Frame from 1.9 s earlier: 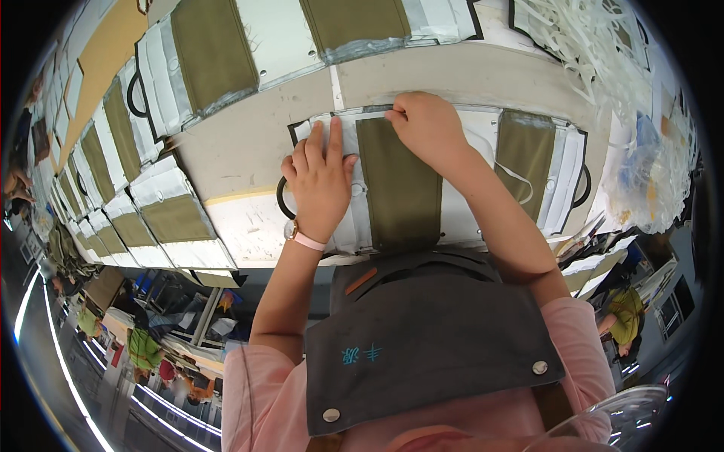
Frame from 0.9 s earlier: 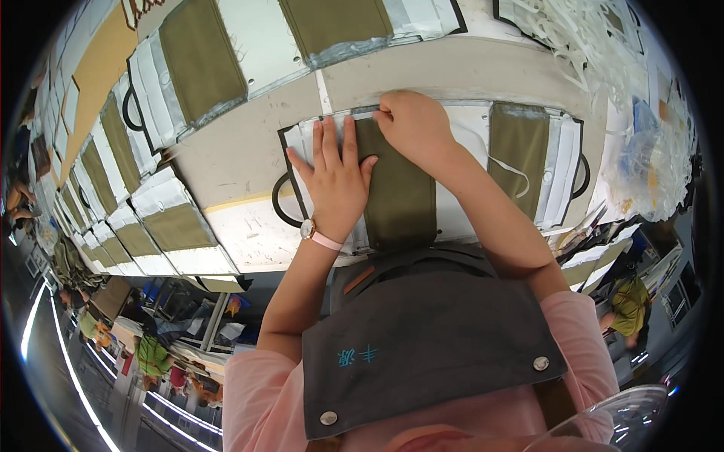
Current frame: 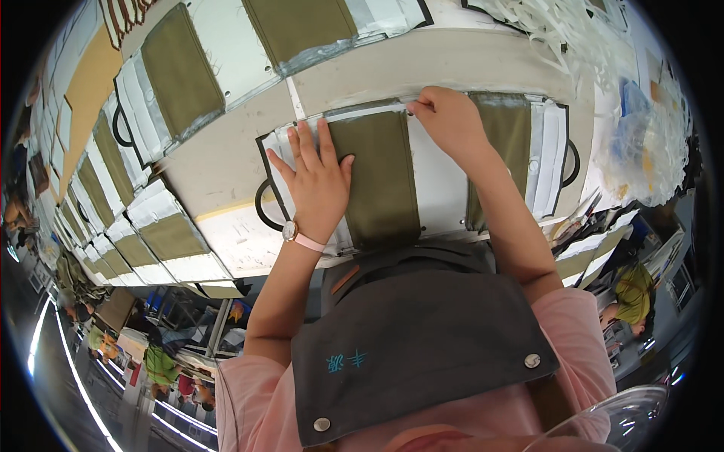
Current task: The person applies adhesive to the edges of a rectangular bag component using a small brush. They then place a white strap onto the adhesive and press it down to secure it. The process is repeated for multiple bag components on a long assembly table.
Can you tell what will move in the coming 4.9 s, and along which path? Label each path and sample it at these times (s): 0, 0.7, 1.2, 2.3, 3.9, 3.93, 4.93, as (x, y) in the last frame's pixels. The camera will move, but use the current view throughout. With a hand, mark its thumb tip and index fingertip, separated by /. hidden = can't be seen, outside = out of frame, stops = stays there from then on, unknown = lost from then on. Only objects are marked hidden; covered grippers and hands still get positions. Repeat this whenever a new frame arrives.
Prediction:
thin white strap: (407, 107) (405, 105) (406, 107) (430, 104) (427, 101) (427, 101) (420, 102)
left hand: (348, 157)/(321, 122) (353, 155)/(332, 118) (406, 154)/(381, 107) (403, 151)/(381, 106) (471, 138)/(482, 105) (472, 138)/(483, 105) (476, 137)/(490, 104)
right hand: (412, 105)/(425, 111) (408, 103)/(422, 107) (407, 104)/(421, 108) (467, 99)/(480, 106) (502, 99)/(511, 104) (501, 99)/(511, 104) (537, 108)/(540, 113)

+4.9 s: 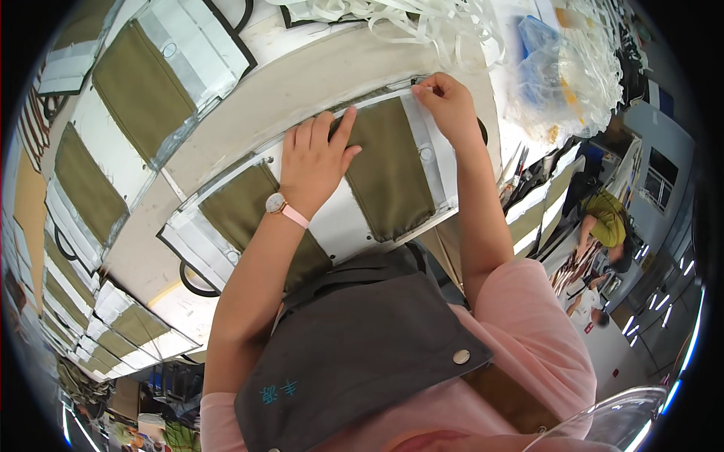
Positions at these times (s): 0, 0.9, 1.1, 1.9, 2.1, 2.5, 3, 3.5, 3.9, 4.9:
left hand: (354, 150)/(353, 112) (356, 150)/(359, 110) (370, 147)/(376, 106) (377, 136)/(394, 95) (377, 137)/(395, 95) (379, 128)/(393, 94) (411, 99)/(416, 81) (417, 93)/(414, 84) (418, 95)/(417, 86) (396, 121)/(408, 92)
right hand: (416, 90)/(422, 94) (414, 86)/(421, 88) (412, 86)/(421, 87) (428, 90)/(435, 87) (431, 100)/(429, 92) (433, 93)/(426, 79) (430, 102)/(437, 88) (428, 105)/(437, 95) (427, 114)/(429, 101) (421, 108)/(418, 89)

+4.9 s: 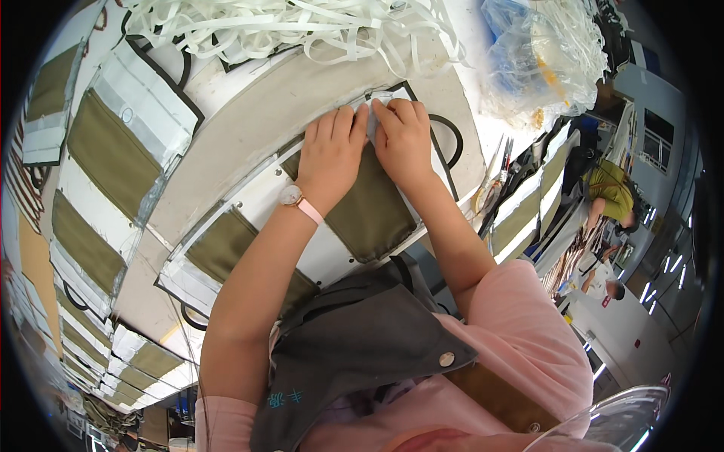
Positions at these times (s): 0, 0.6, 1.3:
olive and white bag panel with black handles: (297, 219) (297, 219) (304, 234)
thin white strap: (261, 171) (258, 177) (254, 185)
left hand: (360, 141)/(366, 109) (278, 229)/(252, 200) (201, 309)/(189, 294)
right hand: (384, 123)/(377, 103) (378, 131)/(363, 113) (207, 228)/(204, 223)

